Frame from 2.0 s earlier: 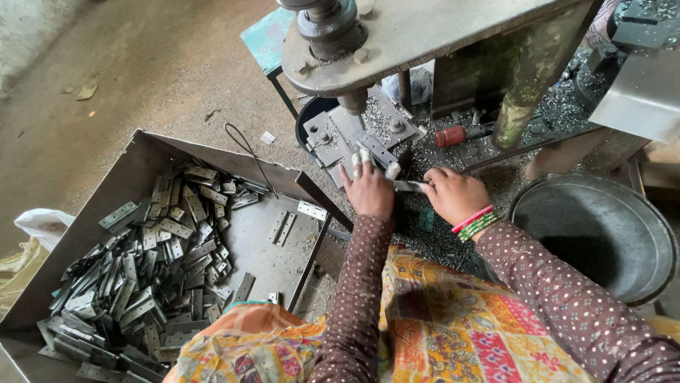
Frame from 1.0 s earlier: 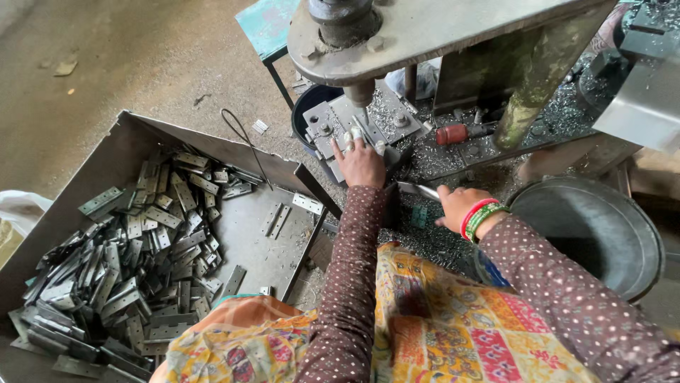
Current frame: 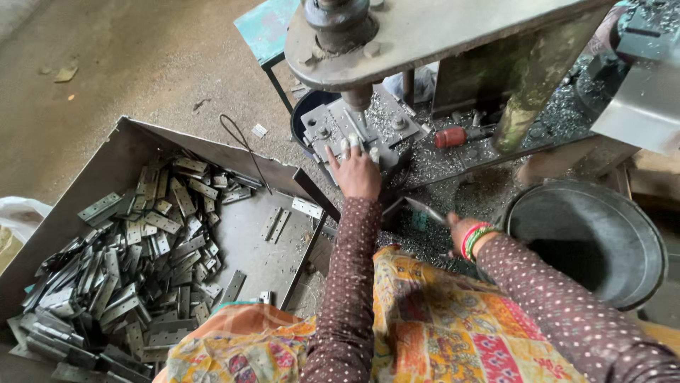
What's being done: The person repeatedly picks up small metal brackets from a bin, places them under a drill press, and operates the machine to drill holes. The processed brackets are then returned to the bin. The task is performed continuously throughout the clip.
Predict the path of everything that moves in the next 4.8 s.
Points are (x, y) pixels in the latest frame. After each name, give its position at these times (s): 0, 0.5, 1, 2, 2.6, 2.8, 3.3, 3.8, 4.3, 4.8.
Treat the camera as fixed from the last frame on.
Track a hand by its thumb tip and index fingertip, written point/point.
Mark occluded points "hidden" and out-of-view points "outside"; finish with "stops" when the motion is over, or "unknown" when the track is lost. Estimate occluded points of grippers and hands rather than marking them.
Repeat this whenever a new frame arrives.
drill press lever handle: (429, 212) (423, 211) (419, 192) (414, 189) (416, 188) (415, 188) (415, 185) (418, 188) (418, 190) (430, 211)
steel hinge: (356, 126) (336, 118) (345, 115) stops
steel hinge: (275, 224) (275, 224) (275, 224) (293, 214) (288, 218) (291, 216) (268, 186) (365, 155) (371, 146) (366, 142)
left hand: (365, 156)/(365, 149) (357, 148)/(358, 153) (270, 215)/(257, 208) (287, 206)/(271, 201) (273, 207)/(253, 213) (283, 210)/(277, 208) (259, 178)/(255, 167) (361, 175)/(342, 162) (378, 171)/(374, 170) (376, 168)/(373, 167)
right hand: (459, 243)/(457, 222) (445, 255)/(447, 221) (431, 208)/(445, 198) (426, 205)/(440, 196) (428, 205)/(443, 194) (428, 204)/(442, 194) (430, 200)/(440, 190) (430, 203)/(440, 192) (432, 205)/(440, 195) (454, 217)/(469, 225)

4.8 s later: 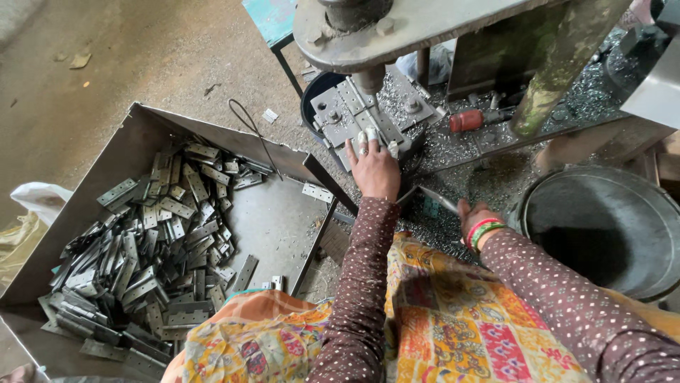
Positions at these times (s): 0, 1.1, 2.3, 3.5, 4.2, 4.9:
drill press lever handle: (441, 200) (440, 201) (435, 208) (423, 175) stops
steel hinge: (377, 128) (370, 120) (352, 108) (364, 119) (381, 134) (374, 131)
left hand: (387, 155)/(384, 155) (387, 144)/(379, 153) (358, 130)/(360, 132) (369, 134)/(366, 132) (388, 154)/(381, 151) (381, 151)/(376, 156)
right hand: (465, 206)/(481, 214) (463, 246)/(466, 213) (453, 223)/(466, 222) (437, 175)/(450, 166) (430, 175)/(448, 175) (427, 178)/(449, 179)

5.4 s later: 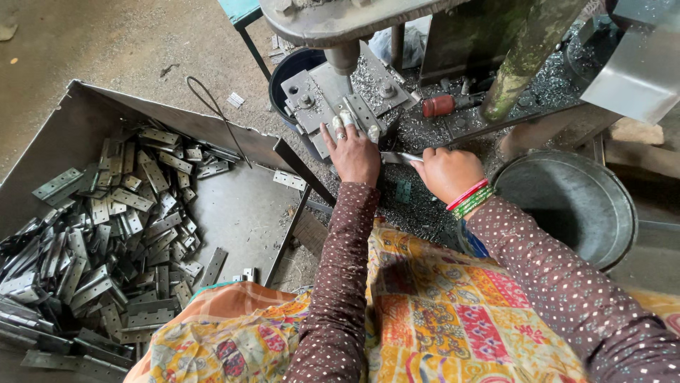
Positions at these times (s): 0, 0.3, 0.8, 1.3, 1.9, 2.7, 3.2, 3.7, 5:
drill press lever handle: (406, 159) (406, 159) (416, 188) (412, 174) (415, 176) (422, 190) (409, 160) (400, 167) (411, 158)
wire hook with loop handle: (223, 118) (223, 118) (223, 118) (223, 118) (223, 118) (223, 118) (223, 118) (232, 140) (195, 214)
steel hinge: (357, 114) (356, 114) (352, 113) (348, 104) (342, 95) (334, 85) (343, 87) stops
left hand: (366, 139)/(361, 142) (366, 137)/(362, 141) (362, 135)/(357, 139) (359, 128)/(355, 137) (356, 130)/(356, 139) (344, 118)/(344, 120) (269, 109)/(262, 98) (206, 96)/(148, 102) (217, 236)/(218, 236)

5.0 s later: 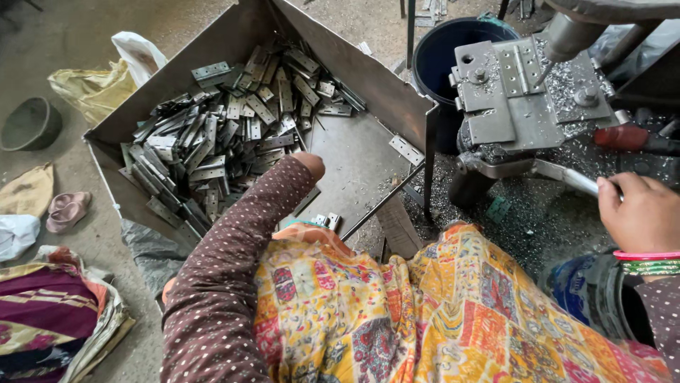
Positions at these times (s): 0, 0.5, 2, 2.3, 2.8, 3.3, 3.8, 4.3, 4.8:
drill press lever handle: (572, 178) (571, 175) hidden (571, 183) (579, 187) (575, 189) (571, 190) (566, 185) (581, 191)
wire hook with loop handle: (305, 144) (302, 134) (262, 62) (275, 95) (252, 55) (259, 51) (283, 86) (320, 119) (247, 61)
left hand: (314, 174)/(313, 174) (295, 164)/(298, 154) (269, 86)/(266, 87) (278, 134)/(274, 132) (260, 91)/(251, 85) (279, 65)/(275, 67) (286, 128)/(284, 117) (302, 170)/(303, 156) (265, 96)/(252, 85)

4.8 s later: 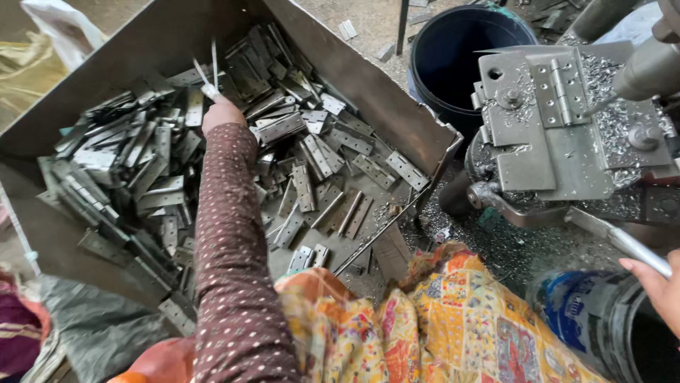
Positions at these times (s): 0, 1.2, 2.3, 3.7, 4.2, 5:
drill press lever handle: (618, 237) (604, 243) (614, 244) (646, 278) (661, 279) (654, 283)
wire hook with loop handle: (209, 69) (286, 188) (264, 135) (422, 107) stops
left hand: (237, 116)/(217, 100) (272, 228)/(269, 207) (271, 194)/(259, 182) (299, 43)/(308, 56) (303, 206)/(300, 192) (357, 135)/(339, 93)
right hand: (623, 259)/(665, 282) (610, 266)/(662, 290) (613, 266)/(664, 292) (651, 301)/outside (666, 305)/outside (660, 307)/outside

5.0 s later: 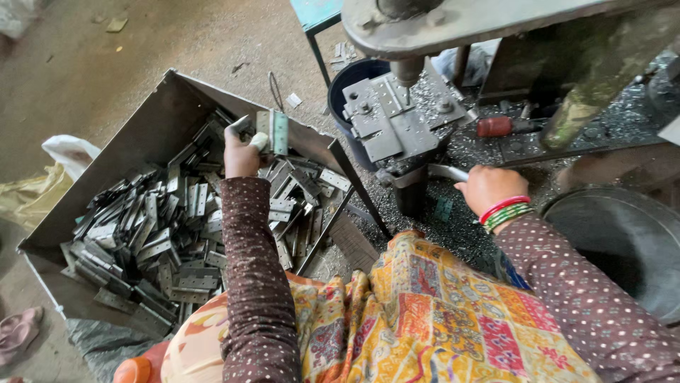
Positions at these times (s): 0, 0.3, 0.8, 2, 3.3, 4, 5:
drill press lever handle: (450, 173) (448, 172) (448, 172) (448, 173) (451, 185) (456, 207) (459, 202)
steel hinge: (272, 132) (375, 137) (385, 138) (409, 127) (396, 118) (392, 113) (390, 103)
left hand: (262, 136)/(248, 118) (361, 142)/(357, 121) (388, 160)/(397, 138) (415, 156)/(410, 141) (406, 143)/(400, 141) (399, 134)/(394, 139) (399, 132)/(396, 131)
right hand: (457, 185)/(484, 186) (456, 185)/(482, 185) (455, 185)/(478, 183) (457, 185)/(475, 185) (471, 210)/(483, 197) (476, 221)/(488, 230) (482, 216)/(491, 219)

